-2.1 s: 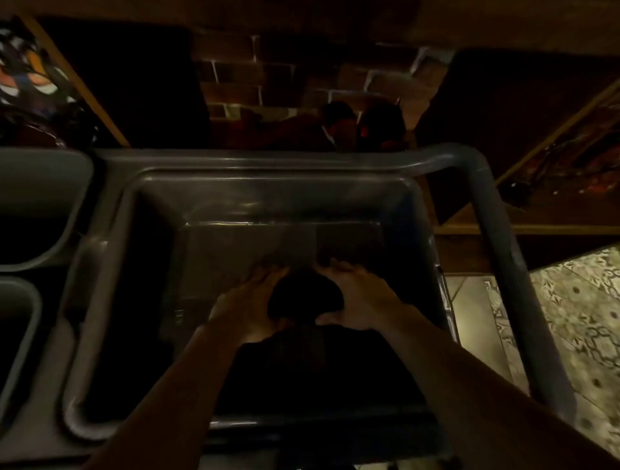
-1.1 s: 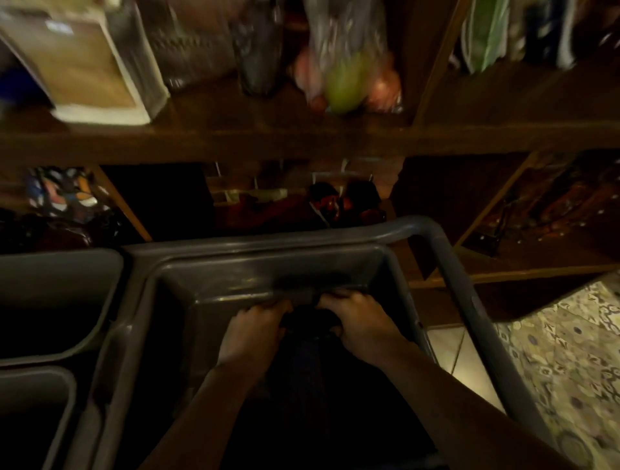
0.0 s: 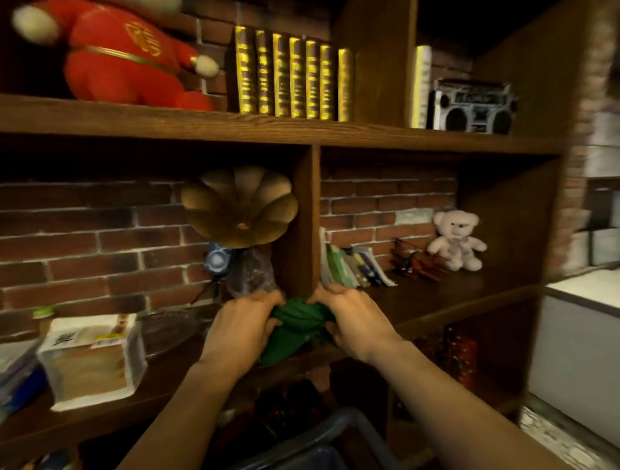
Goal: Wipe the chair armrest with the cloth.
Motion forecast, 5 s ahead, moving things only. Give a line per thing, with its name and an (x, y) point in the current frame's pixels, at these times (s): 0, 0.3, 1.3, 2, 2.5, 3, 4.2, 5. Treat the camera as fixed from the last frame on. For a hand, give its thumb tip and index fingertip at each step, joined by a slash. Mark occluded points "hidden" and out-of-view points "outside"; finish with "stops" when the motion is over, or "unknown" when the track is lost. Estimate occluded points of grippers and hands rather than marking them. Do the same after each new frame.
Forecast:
green cloth: (298, 325) (448, 335) outside outside outside outside outside outside
left hand: (280, 319)/(283, 303) (433, 326)/(437, 309) outside outside outside outside outside outside
right hand: (330, 322)/(308, 301) (487, 341)/(466, 312) outside outside outside outside outside outside

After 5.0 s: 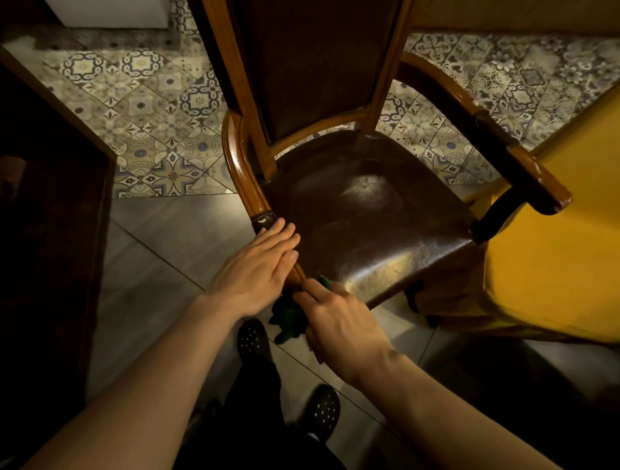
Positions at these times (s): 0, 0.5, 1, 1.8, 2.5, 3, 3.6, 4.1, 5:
green cloth: (295, 312) (318, 362) (380, 289) (244, 195) (301, 152) (376, 164) outside outside (492, 105)
left hand: (293, 247)/(299, 230) (296, 250)/(300, 230) (308, 267)/(300, 228) (295, 259)/(284, 222) (286, 241)/(295, 225) (376, 172)/(386, 89) outside outside (483, 112)/(478, 94)
right hand: (308, 318)/(294, 296) (327, 368)/(307, 339) (391, 277)/(378, 259) (253, 193)/(227, 173) (306, 140)/(305, 119) (398, 166)/(389, 94) outside outside (503, 121)/(496, 101)

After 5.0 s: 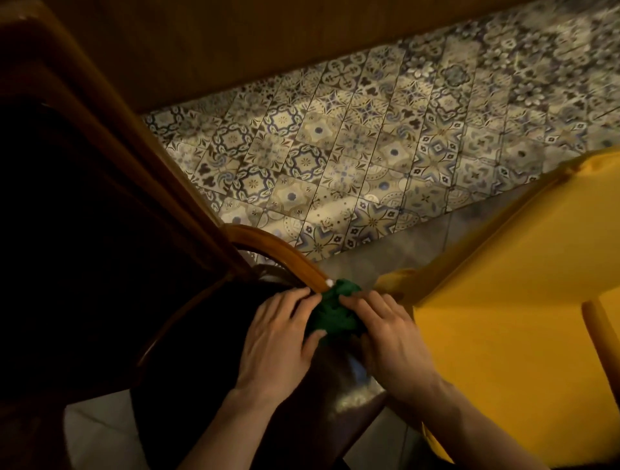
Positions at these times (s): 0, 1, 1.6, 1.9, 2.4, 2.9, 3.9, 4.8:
green cloth: (336, 310) (328, 306) (304, 277) (298, 268) (337, 228) (424, 345) (430, 371) (522, 376)
left hand: (324, 331)/(318, 294) (300, 241)/(305, 218) (295, 238)/(302, 216) (289, 226)/(288, 201) (270, 245)/(269, 214) (384, 344)/(380, 297) (395, 351)/(404, 312) (448, 419)/(448, 319)
right hand: (353, 333)/(343, 299) (339, 334)/(337, 283) (311, 293)/(302, 246) (300, 280)/(293, 240) (350, 242)/(358, 201) (430, 377)/(436, 326) (429, 432)/(427, 378) (520, 371)/(525, 338)

